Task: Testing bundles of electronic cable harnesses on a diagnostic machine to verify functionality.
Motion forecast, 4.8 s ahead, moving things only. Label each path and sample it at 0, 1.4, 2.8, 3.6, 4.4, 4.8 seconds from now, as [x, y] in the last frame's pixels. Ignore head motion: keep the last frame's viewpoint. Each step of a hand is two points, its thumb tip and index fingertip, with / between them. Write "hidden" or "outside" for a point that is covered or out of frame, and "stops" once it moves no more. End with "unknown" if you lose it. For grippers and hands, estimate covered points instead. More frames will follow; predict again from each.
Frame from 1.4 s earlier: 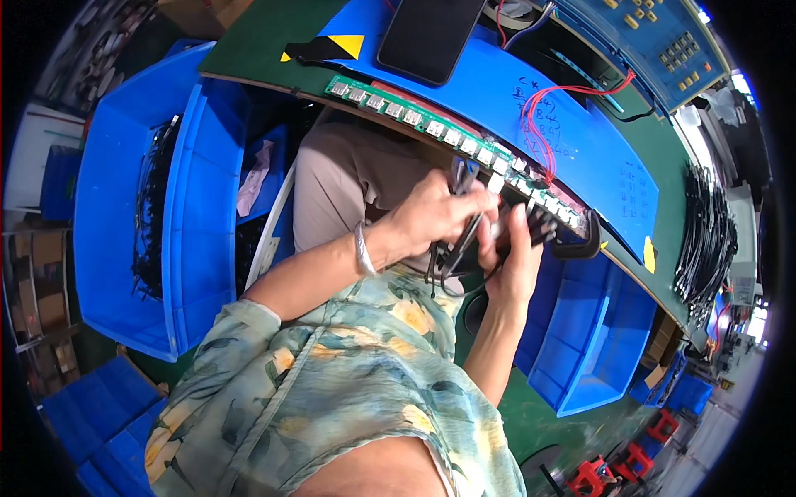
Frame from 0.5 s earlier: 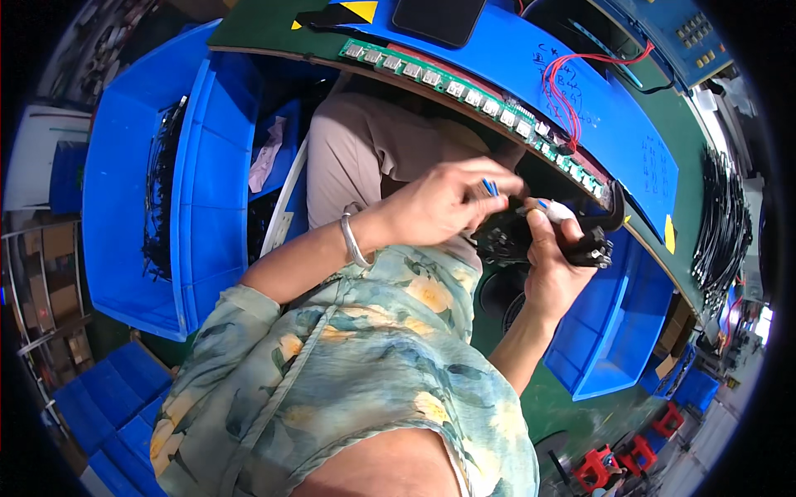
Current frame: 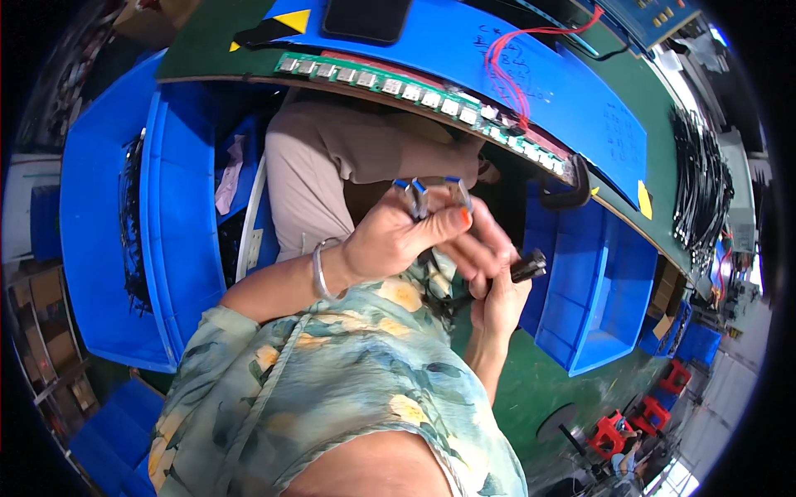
bundle of black cables: [504, 278] [536, 219] [527, 200] [507, 260] [519, 233] [536, 243]
black USB cable: [435, 280] [455, 265] [444, 255] [436, 270] hidden hidden
black USB cable: [410, 205] [419, 156] [426, 200] [396, 237] [421, 253] [432, 248]
left hand: [464, 206]/[485, 231] [464, 146]/[468, 165] [469, 135]/[475, 151] [461, 179]/[472, 172] [463, 204]/[482, 195] [474, 213]/[477, 223]
right hand: [507, 245]/[488, 255] [526, 184]/[508, 197] [510, 164]/[493, 175] [489, 233]/[494, 243] [486, 203]/[496, 202] [509, 209]/[509, 216]

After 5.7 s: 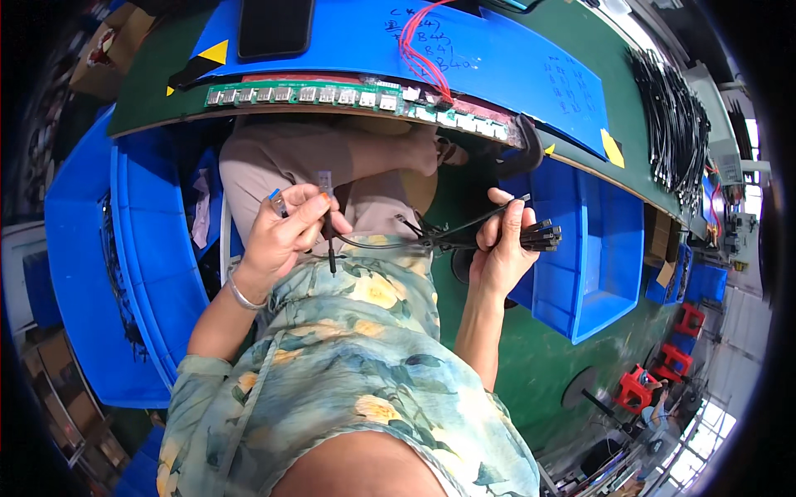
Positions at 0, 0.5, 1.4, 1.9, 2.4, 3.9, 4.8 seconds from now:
bundle of black cables: [512, 237] [485, 206] [475, 174] [476, 169] [535, 266] [483, 221] [476, 173]
black USB cable: [404, 244] [397, 256] [402, 247] [405, 249] [481, 289] hidden hidden
black USB cable: [331, 255] [368, 210] [378, 204] [379, 205] [331, 159] [408, 271] [414, 261]
left hand: [321, 198]/[334, 207] [389, 144]/[398, 152] [395, 128]/[402, 139] [394, 129]/[402, 140] [349, 142]/[380, 131] [343, 204]/[363, 199] [389, 168]/[399, 168]
right hand: [517, 203]/[502, 209] [465, 169]/[456, 188] [452, 141]/[445, 152] [453, 135]/[445, 150] [555, 236]/[548, 241] [471, 182]/[462, 184] [456, 139]/[440, 153]

